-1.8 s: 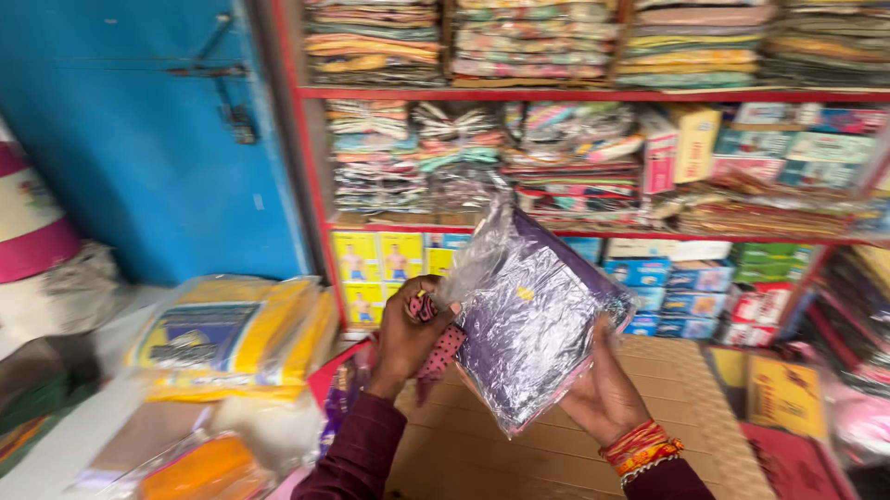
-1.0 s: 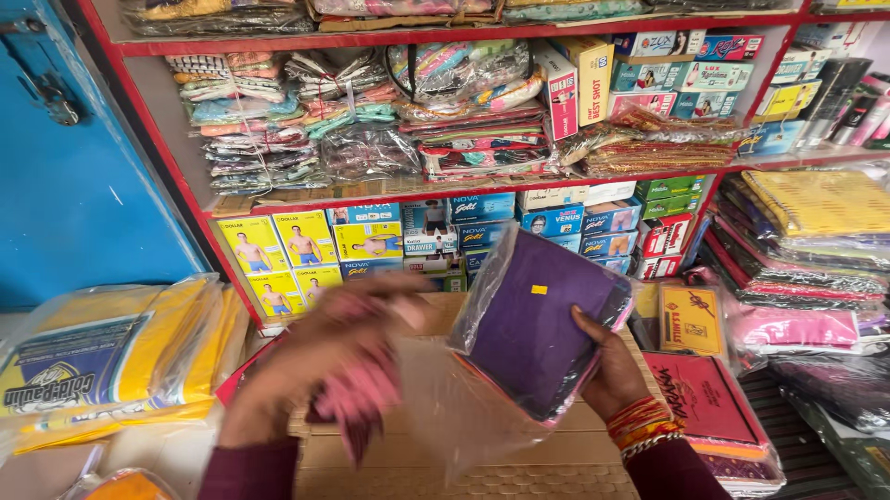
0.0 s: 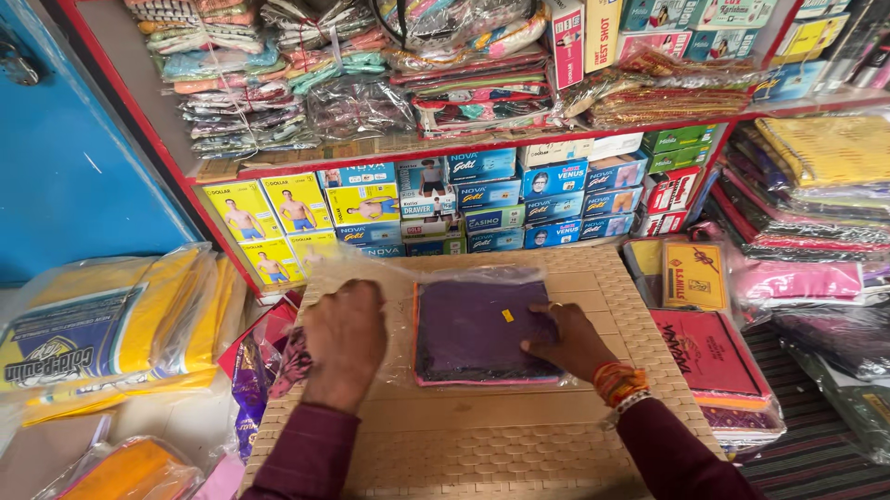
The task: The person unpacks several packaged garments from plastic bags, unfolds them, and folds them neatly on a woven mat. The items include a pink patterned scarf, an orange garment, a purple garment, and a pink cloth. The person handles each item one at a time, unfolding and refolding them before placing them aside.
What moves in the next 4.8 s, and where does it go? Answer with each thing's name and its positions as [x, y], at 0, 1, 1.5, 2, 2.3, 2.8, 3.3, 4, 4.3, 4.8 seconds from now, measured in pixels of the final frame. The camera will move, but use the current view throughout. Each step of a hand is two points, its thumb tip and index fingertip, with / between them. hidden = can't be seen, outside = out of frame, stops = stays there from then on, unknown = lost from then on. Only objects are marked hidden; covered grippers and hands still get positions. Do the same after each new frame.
clear plastic packet of purple and orange folded cloth: [484, 331] [467, 355] [472, 380] [476, 381] [474, 370] [476, 363] [468, 361] [450, 341] [461, 350] [468, 349]
pink patterned cloth: [295, 361] [386, 323] [465, 333] [424, 324] [411, 308] [411, 308] [412, 304] [412, 345] [378, 347] [394, 317]
left hand: [376, 311]/[372, 309] [383, 266]/[377, 268] [448, 281]/[442, 283] [497, 336]/[488, 303] [477, 301]/[468, 282] [476, 298]/[459, 272] [476, 300]/[459, 272] [479, 329]/[462, 303] [439, 320]/[422, 293] [459, 297]/[443, 276]
right hand: [521, 344]/[531, 308] [538, 323]/[530, 297] [523, 314]/[498, 288] [508, 318]/[494, 295] [494, 323]/[483, 295] [499, 321]/[493, 295] [493, 322]/[493, 293] stops

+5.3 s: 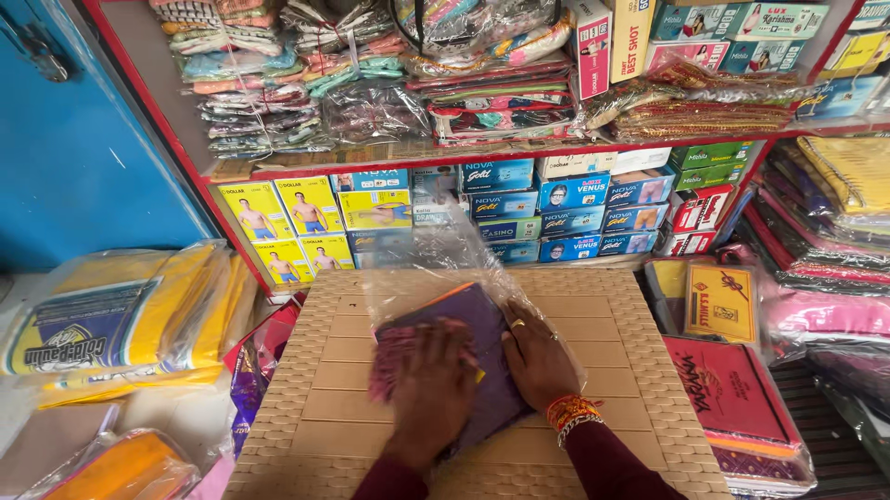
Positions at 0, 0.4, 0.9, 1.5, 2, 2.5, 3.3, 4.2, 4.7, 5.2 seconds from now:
clear plastic packet of purple and orange folded cloth: [470, 364] [455, 349] [442, 355] [462, 361] [465, 353] [465, 357] [493, 390] stops
pink patterned cloth: [400, 357] [423, 358] [453, 335] [397, 373] [370, 358] [381, 301] [333, 298] [435, 284] [378, 277] [389, 316]
left hand: [468, 365]/[459, 329] [483, 357]/[469, 323] [523, 363]/[521, 329] [468, 387]/[464, 345] [439, 354]/[431, 318] [443, 292]/[439, 281] [355, 300]/[355, 287] [455, 285]/[456, 271] [401, 277]/[391, 265] [430, 336]/[432, 321]
right hand: [504, 335]/[504, 304] [506, 334]/[508, 303] [534, 318]/[521, 297] [510, 335]/[507, 309] [512, 332]/[513, 303] [507, 332]/[519, 297] [490, 333]/[515, 302] [538, 319]/[540, 293] [503, 331]/[519, 309] [497, 335]/[515, 310]

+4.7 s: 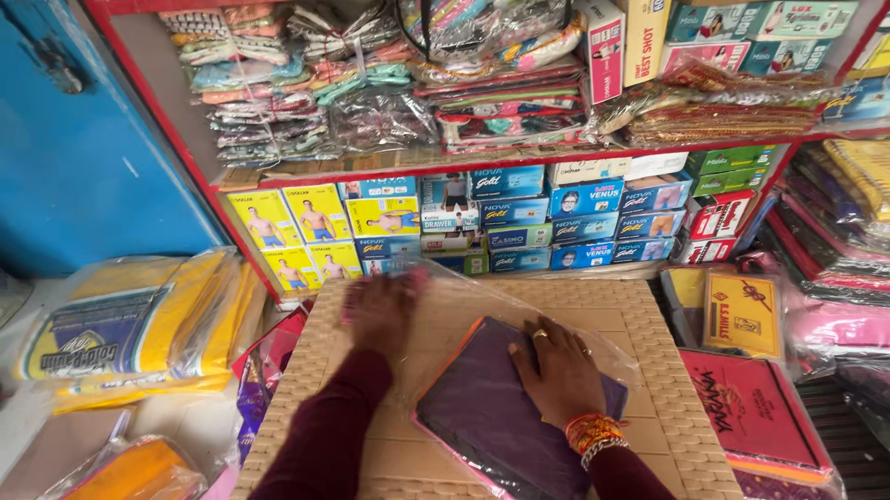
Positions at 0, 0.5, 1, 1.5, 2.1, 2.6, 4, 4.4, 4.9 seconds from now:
clear plastic packet of purple and orange folded cloth: [503, 406] [505, 410] [507, 421] [526, 410] [544, 416] [535, 420] [528, 427] [543, 432] [529, 425]
pink patterned cloth: [389, 292] [400, 331] [301, 304] [317, 301] [484, 415] [476, 397] [399, 372] [453, 442] [450, 452]
left hand: [412, 292]/[402, 279] [441, 352]/[443, 336] [304, 295]/[305, 301] [353, 297]/[320, 299] [491, 460]/[483, 376] [486, 438]/[473, 365] [431, 398]/[454, 368] [459, 494]/[459, 432] outside/[461, 431]
right hand: [516, 348]/[532, 325] [510, 352]/[528, 325] [485, 365]/[492, 324] [574, 345]/[605, 297] [576, 349]/[573, 332] [551, 363]/[549, 352] [537, 330]/[530, 323] [570, 328]/[548, 323] [542, 383]/[558, 369]

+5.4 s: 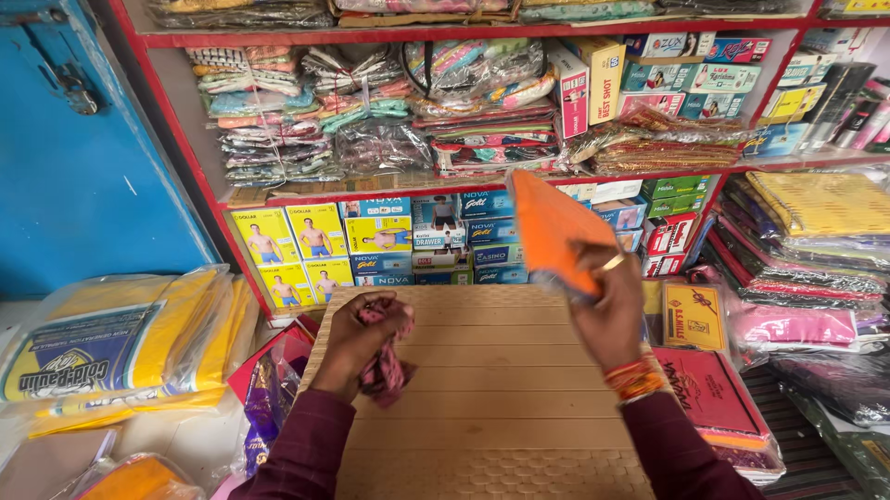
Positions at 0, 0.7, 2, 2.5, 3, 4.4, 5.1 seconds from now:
clear plastic packet of purple and orange folded cloth: [563, 236] [491, 353] [507, 365] [496, 359] [493, 356] stops
pink patterned cloth: [385, 354] [368, 291] [474, 334] [465, 330] [460, 341] [460, 306] [445, 313]
left hand: [408, 314]/[398, 298] [405, 284]/[389, 265] [494, 334]/[476, 301] [492, 321]/[486, 286] [499, 336]/[487, 314] [467, 300]/[450, 282] [469, 306]/[454, 293]
right hand: [564, 288]/[579, 264] [489, 393]/[477, 360] [526, 338]/[522, 312] [515, 337]/[518, 317] [511, 338]/[517, 309] [515, 335]/[521, 309] [513, 345]/[519, 335]

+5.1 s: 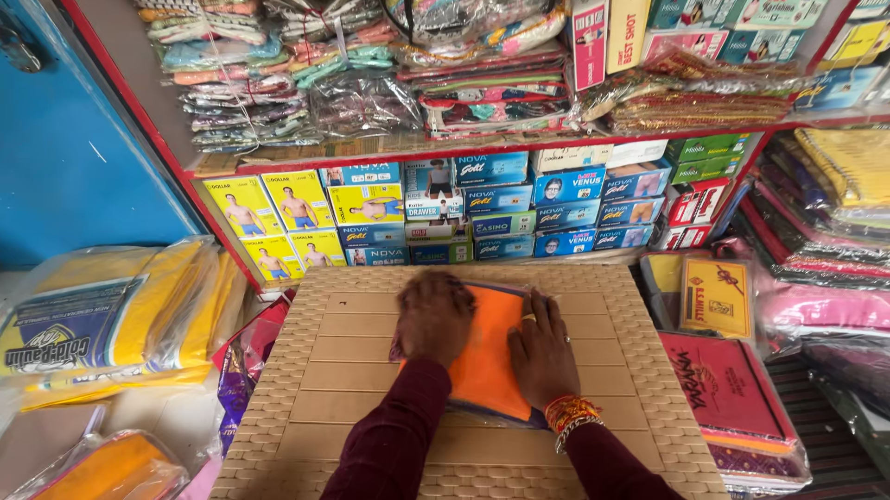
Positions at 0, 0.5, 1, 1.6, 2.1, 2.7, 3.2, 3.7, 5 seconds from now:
clear plastic packet of purple and orange folded cloth: [484, 350] [484, 354] [489, 351] [485, 345] [474, 331] [482, 367] [481, 350] [472, 346] [462, 362]
pink patterned cloth: [434, 303] [484, 296] [461, 294] [432, 324] [479, 341] [423, 334] [425, 343] [481, 378] [490, 374]
left hand: [461, 295]/[445, 279] [519, 297]/[516, 279] [487, 291]/[472, 279] [437, 313]/[426, 299] [499, 350]/[489, 323] [428, 343]/[423, 313] [449, 340]/[436, 310] [510, 387]/[487, 348] [536, 376]/[522, 341]
right hand: [512, 339]/[520, 327] [527, 330]/[538, 299] [531, 330]/[545, 303] [538, 331]/[544, 304] [528, 322]/[544, 282] [502, 336]/[497, 329] [507, 332]/[507, 325] [505, 333]/[516, 325] [528, 320]/[515, 329]

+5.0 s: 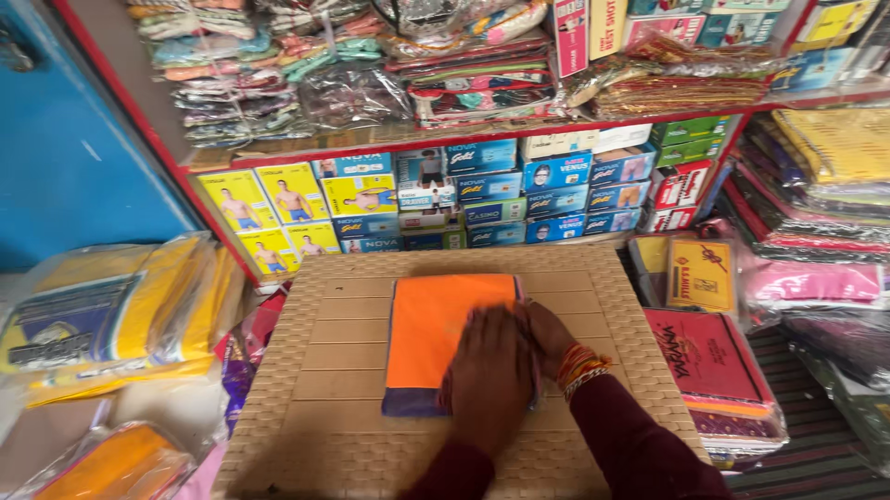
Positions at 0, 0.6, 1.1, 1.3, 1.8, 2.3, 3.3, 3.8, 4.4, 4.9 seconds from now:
clear plastic packet of purple and orange folded cloth: [453, 342] [454, 321] [464, 300] [444, 299] [503, 229] [472, 240] [449, 262] [421, 282] [431, 240] [430, 305]
pink patterned cloth: [480, 350] [363, 299] [356, 269] [346, 276] [404, 319] [403, 297] [473, 313] [438, 274] [442, 339] [317, 251]
left hand: [523, 350]/[510, 318] [363, 293]/[365, 288] [365, 226]/[369, 218] [318, 189]/[345, 198] [361, 267]/[392, 254] [349, 248]/[381, 237] [488, 324]/[460, 271] [457, 302]/[427, 242] [476, 277]/[435, 238] [378, 251]/[374, 231]
right hand: [516, 300]/[504, 309] [518, 281]/[501, 276] [510, 306]/[507, 272] [488, 303]/[491, 265] [529, 254]/[523, 229] [483, 278]/[477, 252] [487, 268]/[447, 261] [472, 278]/[445, 266] [426, 328]/[446, 306] [539, 255]/[573, 225]

